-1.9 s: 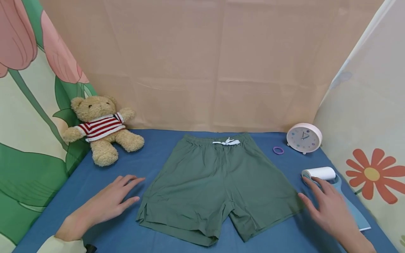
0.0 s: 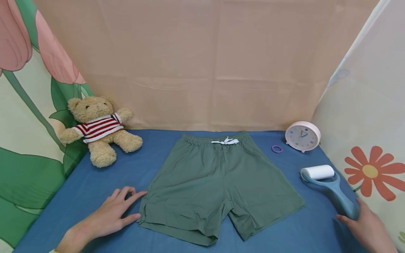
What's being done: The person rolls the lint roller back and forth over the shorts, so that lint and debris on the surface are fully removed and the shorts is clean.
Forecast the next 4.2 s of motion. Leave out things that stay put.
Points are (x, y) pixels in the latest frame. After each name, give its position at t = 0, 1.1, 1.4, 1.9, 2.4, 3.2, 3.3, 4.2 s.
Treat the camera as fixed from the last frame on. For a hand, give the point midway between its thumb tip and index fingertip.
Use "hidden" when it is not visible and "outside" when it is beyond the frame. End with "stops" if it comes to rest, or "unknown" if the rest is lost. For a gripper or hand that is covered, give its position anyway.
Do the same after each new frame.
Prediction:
lint roller with blue handle: (333, 186) (333, 184) (333, 181) (303, 179) (252, 188) (184, 198) (178, 199) (167, 200)
right hand: (344, 212) (343, 204) (344, 201) (317, 196) (264, 198) (196, 204) (191, 204) (178, 205)

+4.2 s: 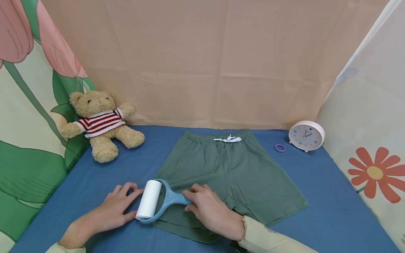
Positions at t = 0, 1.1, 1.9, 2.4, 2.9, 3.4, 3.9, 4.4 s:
lint roller with blue handle: (170, 197) (199, 204) (231, 206) (248, 206) (263, 202) (277, 198) (290, 192) (308, 191)
right hand: (180, 202) (211, 207) (240, 209) (256, 207) (269, 201) (284, 197) (297, 192) (316, 192)

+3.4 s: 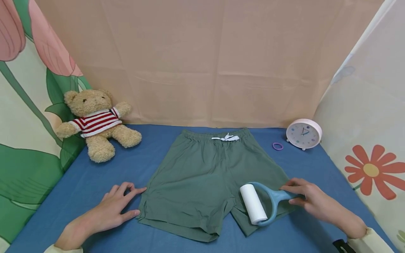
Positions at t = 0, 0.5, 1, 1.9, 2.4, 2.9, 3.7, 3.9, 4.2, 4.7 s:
lint roller with blue handle: (275, 196) (288, 191) (305, 189) (325, 185) (283, 172) (222, 168) (174, 170) (172, 173) (173, 174) (180, 174)
right hand: (281, 195) (294, 190) (313, 190) (335, 188) (294, 176) (233, 172) (183, 175) (181, 176) (182, 177) (190, 177)

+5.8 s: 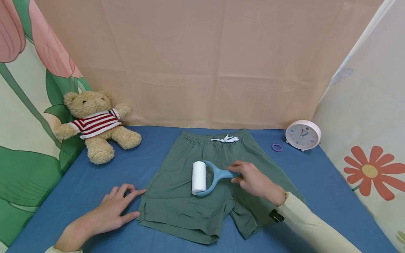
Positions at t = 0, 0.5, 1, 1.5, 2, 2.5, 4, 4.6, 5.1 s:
lint roller with blue handle: (218, 174) (236, 173) (257, 172) (277, 170) (293, 172) (304, 173) (201, 146) (182, 151) (182, 154)
right hand: (227, 175) (245, 174) (266, 172) (285, 171) (302, 173) (315, 176) (211, 150) (190, 155) (192, 155)

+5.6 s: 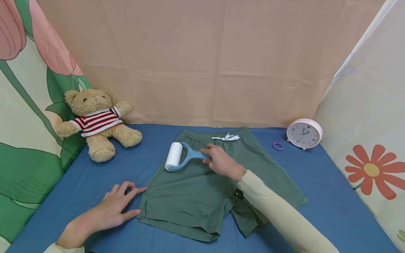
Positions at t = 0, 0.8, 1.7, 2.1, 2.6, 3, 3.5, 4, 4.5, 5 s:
lint roller with blue handle: (191, 154) (210, 156) (236, 155) (240, 156) (249, 156) (258, 156) (270, 156) (282, 156) (293, 158) (306, 162)
right hand: (200, 155) (220, 157) (245, 156) (250, 156) (260, 156) (268, 156) (281, 156) (293, 158) (303, 161) (316, 166)

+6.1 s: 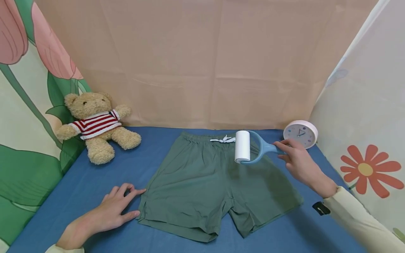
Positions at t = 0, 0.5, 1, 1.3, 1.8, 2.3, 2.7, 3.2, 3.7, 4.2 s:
lint roller with blue handle: (265, 148) (228, 143) (202, 139) (196, 139) (190, 142) (191, 143) (193, 143) (201, 143) (213, 146) (223, 146)
right hand: (275, 152) (236, 146) (212, 141) (206, 141) (198, 143) (198, 144) (201, 144) (209, 145) (222, 147) (232, 147)

